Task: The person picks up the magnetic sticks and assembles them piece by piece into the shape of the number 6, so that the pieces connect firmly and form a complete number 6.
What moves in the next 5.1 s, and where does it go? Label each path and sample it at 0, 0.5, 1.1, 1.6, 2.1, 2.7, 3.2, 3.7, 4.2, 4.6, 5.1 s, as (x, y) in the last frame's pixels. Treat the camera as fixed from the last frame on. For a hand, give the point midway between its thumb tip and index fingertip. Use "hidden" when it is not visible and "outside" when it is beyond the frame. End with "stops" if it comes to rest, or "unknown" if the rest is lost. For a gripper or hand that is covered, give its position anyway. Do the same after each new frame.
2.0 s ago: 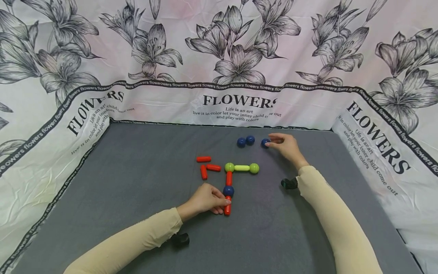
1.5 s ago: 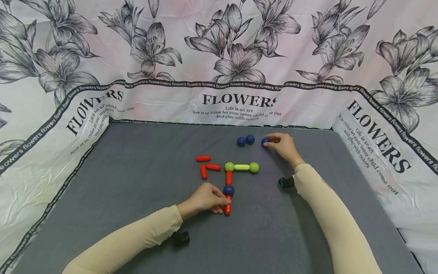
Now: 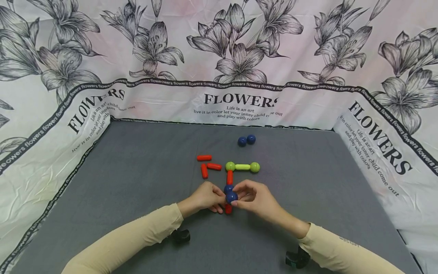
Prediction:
blue magnetic ball: (231, 198) (228, 222) stops
red magnetic stick: (214, 167) (214, 167) (214, 167) (214, 167) (214, 167) (214, 167) (214, 167) (214, 167) (214, 166) (216, 160) (234, 173)
left hand: (232, 201) (233, 201) (233, 201) (232, 200) (228, 203) (229, 214) (230, 218) stops
right hand: (236, 197) (233, 221) (233, 217) (233, 217) (236, 209) (229, 165) (218, 161) (215, 165) (215, 165) (219, 159) (236, 172)

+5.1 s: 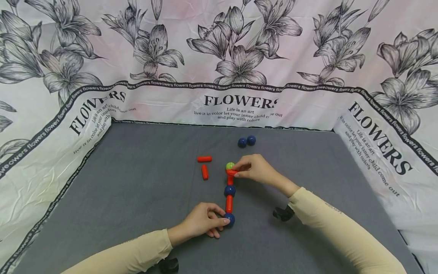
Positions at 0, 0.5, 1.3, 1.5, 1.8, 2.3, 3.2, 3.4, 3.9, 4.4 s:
red magnetic stick: (234, 174) (245, 190) stops
right hand: (236, 172) (247, 190) (244, 191) (244, 191) (244, 191) (244, 191) (229, 163) (222, 155) (211, 152) (208, 156)

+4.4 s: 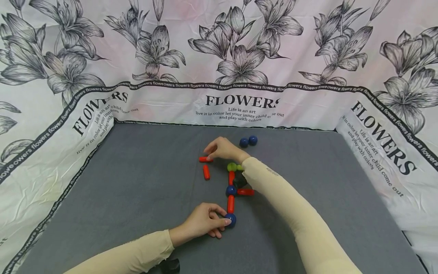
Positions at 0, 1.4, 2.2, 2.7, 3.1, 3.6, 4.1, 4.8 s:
red magnetic stick: (206, 159) (206, 158) (222, 157) (240, 182) (247, 207) (246, 220) stops
right hand: (209, 156) (209, 156) (226, 157) (242, 182) (249, 206) (248, 219) stops

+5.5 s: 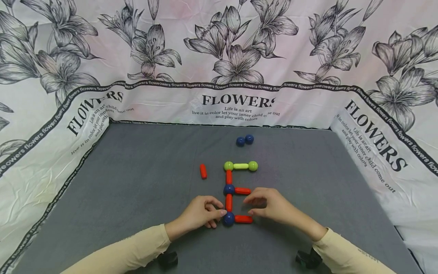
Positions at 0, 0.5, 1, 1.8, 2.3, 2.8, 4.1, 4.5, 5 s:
blue magnetic ball: (249, 139) (249, 139) (249, 139) (249, 139) (249, 139) (251, 140) (261, 170) (259, 182) (257, 188)
left hand: (229, 210) (235, 187) (244, 186) (246, 190) stops
right hand: (249, 207) (257, 177) (259, 149) (254, 136) (252, 137) (254, 138) (263, 168) (261, 181) (259, 186)

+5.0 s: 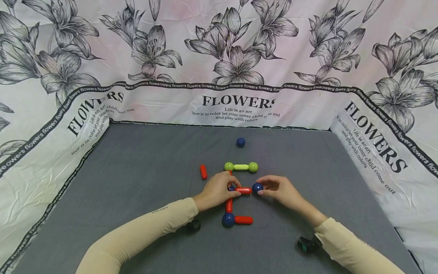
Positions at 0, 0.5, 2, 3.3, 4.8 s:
left hand: (244, 191) (244, 191) (240, 188) (232, 215) (232, 216)
right hand: (259, 187) (259, 189) (260, 191) (217, 159) (205, 169)

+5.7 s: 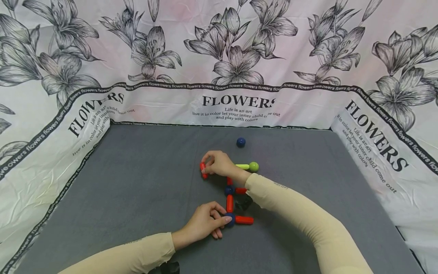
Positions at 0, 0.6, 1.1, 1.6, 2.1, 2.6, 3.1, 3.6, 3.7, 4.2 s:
red magnetic stick: (204, 170) (212, 166) (236, 163) (260, 174) (265, 191) (259, 208) stops
left hand: (233, 216) (230, 208) (231, 187) (252, 184) (260, 188) (260, 189) stops
right hand: (206, 167) (214, 161) (238, 159) (261, 171) (267, 188) (261, 203) stops

